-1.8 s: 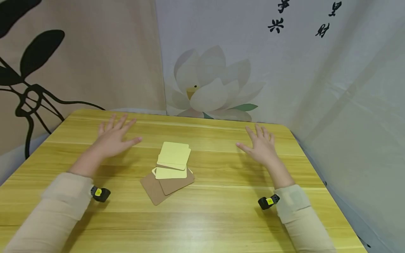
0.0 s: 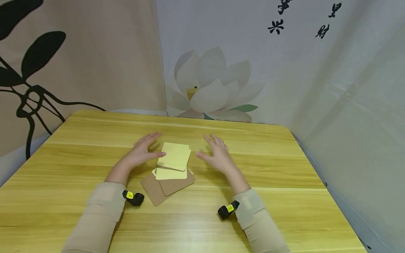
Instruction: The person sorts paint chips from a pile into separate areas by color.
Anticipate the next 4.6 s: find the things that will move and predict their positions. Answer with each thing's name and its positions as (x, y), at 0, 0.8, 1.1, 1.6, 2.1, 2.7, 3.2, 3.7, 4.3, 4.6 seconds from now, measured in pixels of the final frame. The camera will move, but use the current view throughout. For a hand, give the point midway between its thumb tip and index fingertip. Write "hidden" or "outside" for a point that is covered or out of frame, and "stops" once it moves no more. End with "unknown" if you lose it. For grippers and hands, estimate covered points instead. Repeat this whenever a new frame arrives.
yellow paint chip: (173, 155) (173, 155) (174, 154) (173, 155) (174, 155) (175, 156) (181, 156) (196, 157) (213, 159) (217, 158)
left hand: (159, 143) (163, 149) (164, 151) (164, 153) (165, 154) (166, 156) (173, 156) (186, 158) (203, 159) (208, 159)
right hand: (196, 144) (182, 151) (179, 152) (177, 155) (177, 155) (177, 156) (185, 155) (199, 157) (215, 158) (219, 158)

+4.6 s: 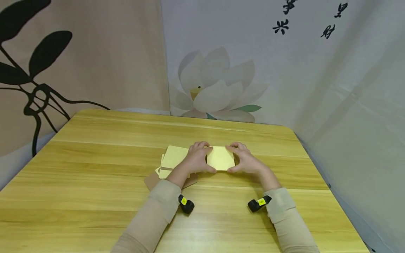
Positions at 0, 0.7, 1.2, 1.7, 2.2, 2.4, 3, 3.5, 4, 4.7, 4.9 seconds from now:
yellow paint chip: (176, 157) (176, 157) (176, 157) (176, 157) (176, 157) (176, 157) (176, 157) (180, 158) (180, 158) (182, 157) (185, 156)
left hand: (211, 159) (214, 159) (214, 158) (212, 155) (198, 154) (190, 154) (174, 155) (169, 156) (169, 157) (172, 156) (175, 156)
right hand: (222, 158) (225, 159) (225, 158) (221, 153) (212, 152) (208, 153) (192, 155) (183, 158) (182, 160) (185, 158) (188, 157)

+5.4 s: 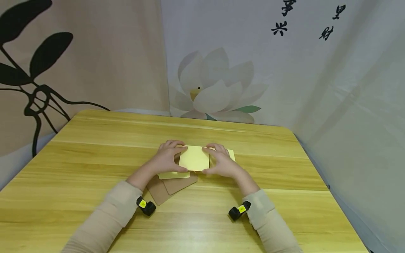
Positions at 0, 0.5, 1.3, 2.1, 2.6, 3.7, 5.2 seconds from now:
yellow paint chip: (194, 158) (207, 160) (223, 158) stops
left hand: (184, 158) (198, 161) (214, 159) (215, 160) (214, 157) (193, 158) (167, 160)
right hand: (198, 160) (211, 162) (226, 160) (227, 160) (226, 158) (207, 156) (181, 160)

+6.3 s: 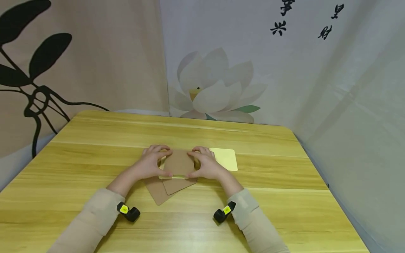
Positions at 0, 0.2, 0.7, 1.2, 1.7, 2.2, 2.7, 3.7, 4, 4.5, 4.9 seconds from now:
brown paint chip: (179, 163) (186, 165) (202, 175) (218, 185) (224, 189) (225, 190) (222, 193) stops
yellow paint chip: (163, 164) (163, 164) (163, 164) (163, 164) (163, 164) (163, 164) (163, 164) (163, 164) (172, 168) stops
left hand: (170, 163) (177, 165) (193, 175) (209, 186) (216, 190) (216, 190) (199, 179) (165, 166) (164, 166) (165, 167) (167, 170)
right hand: (183, 163) (190, 166) (206, 176) (221, 186) (228, 190) (227, 189) (214, 178) (181, 167) stops

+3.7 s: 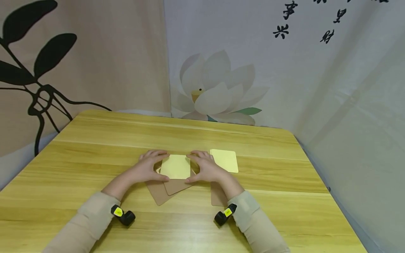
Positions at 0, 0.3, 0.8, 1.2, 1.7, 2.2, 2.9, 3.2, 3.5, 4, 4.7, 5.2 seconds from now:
yellow paint chip: (175, 167) (176, 167) (176, 169) (176, 170) (197, 169) (220, 164) (226, 160) stops
left hand: (166, 166) (166, 167) (166, 168) (168, 170) (188, 169) (210, 164) (217, 161) (217, 161) (215, 160) (203, 163) (180, 168) (173, 176)
right hand: (182, 168) (182, 168) (181, 168) (182, 169) (202, 169) (223, 166) (229, 161) (228, 161) (228, 161) (221, 162) (199, 169) (186, 171)

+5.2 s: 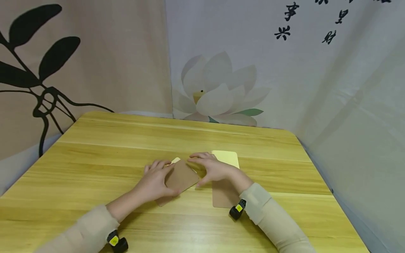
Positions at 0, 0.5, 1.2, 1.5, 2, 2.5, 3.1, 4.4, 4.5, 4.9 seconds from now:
brown paint chip: (182, 177) (181, 177) (181, 177) (181, 178) (189, 177) (204, 179) (221, 186) (227, 192) stops
left hand: (175, 177) (172, 182) (171, 181) (171, 181) (178, 181) (193, 180) (210, 187) (214, 193) (211, 190) (197, 181)
right hand: (188, 173) (182, 174) (182, 174) (182, 174) (190, 175) (206, 178) (222, 186) (228, 190) (227, 189) (218, 182)

